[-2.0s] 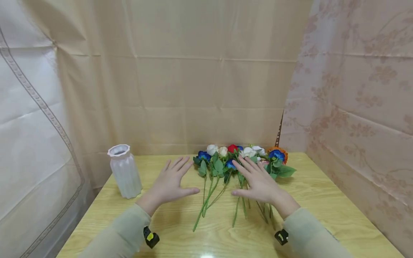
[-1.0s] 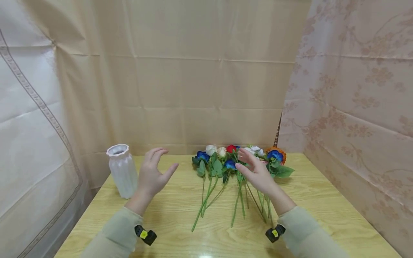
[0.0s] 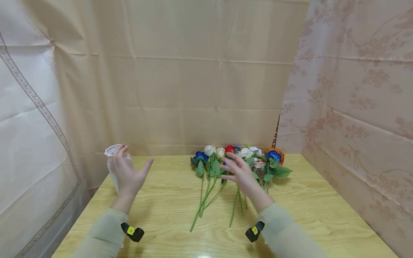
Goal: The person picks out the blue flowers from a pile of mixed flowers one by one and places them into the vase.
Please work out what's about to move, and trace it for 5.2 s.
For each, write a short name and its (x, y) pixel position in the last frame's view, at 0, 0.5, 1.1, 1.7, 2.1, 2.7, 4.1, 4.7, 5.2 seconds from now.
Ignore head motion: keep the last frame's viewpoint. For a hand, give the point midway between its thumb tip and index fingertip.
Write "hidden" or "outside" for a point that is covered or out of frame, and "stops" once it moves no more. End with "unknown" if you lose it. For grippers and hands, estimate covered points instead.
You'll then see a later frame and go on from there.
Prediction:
white ribbed vase: (114, 173) (114, 173) (114, 173) (122, 169) (123, 169) (134, 171) (171, 175) stops
left hand: (141, 153) (125, 151) (116, 154) (120, 158) (120, 158) (132, 159) (172, 162) (173, 163) (171, 166)
right hand: (227, 156) (218, 156) (205, 159) (192, 164) (194, 164) (199, 163) (228, 162) (227, 160) (223, 157)

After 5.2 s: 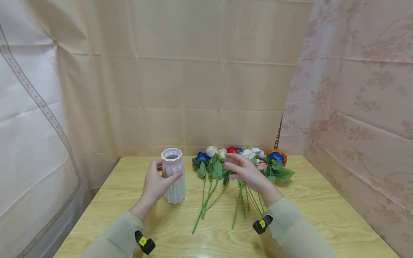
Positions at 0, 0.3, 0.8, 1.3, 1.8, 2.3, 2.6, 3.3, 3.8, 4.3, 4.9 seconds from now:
right hand: (226, 158) (221, 157) (214, 158) (207, 171) (202, 182) (212, 184) (211, 186) (204, 193) (212, 187) (217, 165) (216, 162)

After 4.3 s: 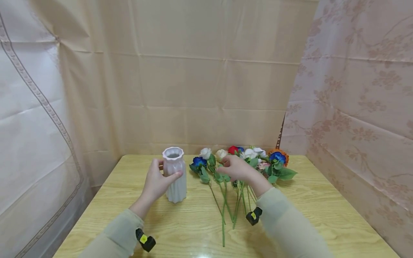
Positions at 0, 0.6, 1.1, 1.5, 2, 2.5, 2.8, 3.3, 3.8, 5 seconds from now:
blue rose with thin stem: (203, 171) (203, 171) (203, 171) (203, 171) (203, 171) (203, 171) (203, 171) (203, 171) (203, 171) (205, 147)
right hand: (219, 165) (218, 162) (215, 172) (213, 183) (214, 194) (214, 195) (215, 195) (215, 194) (213, 194) (214, 176)

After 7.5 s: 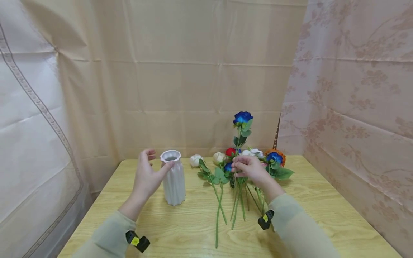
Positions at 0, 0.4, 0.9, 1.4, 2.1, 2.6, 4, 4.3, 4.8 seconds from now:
blue rose with thin stem: (241, 133) (242, 132) (242, 133) (239, 134) (232, 137) (227, 138) (214, 142) (213, 140) (209, 136)
left hand: (165, 156) (174, 151) (181, 146) (191, 146) (207, 151) (213, 157) (215, 164) (214, 163) (210, 160)
right hand: (235, 162) (236, 161) (235, 164) (231, 167) (226, 170) (222, 171) (214, 176) (218, 175) (226, 170)

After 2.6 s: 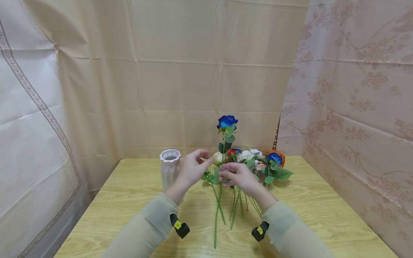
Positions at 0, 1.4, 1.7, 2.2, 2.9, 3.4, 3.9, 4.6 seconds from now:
blue rose with thin stem: (226, 138) (214, 142) (213, 140) (208, 135) (198, 122) (187, 106) (170, 94) (150, 84)
left hand: (212, 156) (215, 164) (214, 162) (209, 160) (203, 148) (191, 134) (178, 121) (159, 110)
right hand: (221, 171) (213, 176) (217, 175) (225, 170) (228, 164) (226, 153) (219, 143) (208, 137)

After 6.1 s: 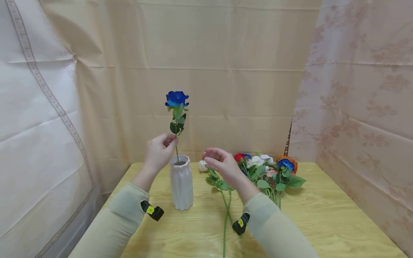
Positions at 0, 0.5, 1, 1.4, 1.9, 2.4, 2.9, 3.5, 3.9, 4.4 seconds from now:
blue rose with thin stem: (177, 118) (180, 129) (184, 139) (186, 148) stops
left hand: (178, 140) (179, 152) (181, 160) (178, 158) (173, 153) (172, 155) (176, 164) (181, 169) stops
right hand: (206, 155) (203, 164) (202, 171) (202, 170) (207, 162) (213, 168) (216, 175) (224, 178) (233, 175) (244, 165)

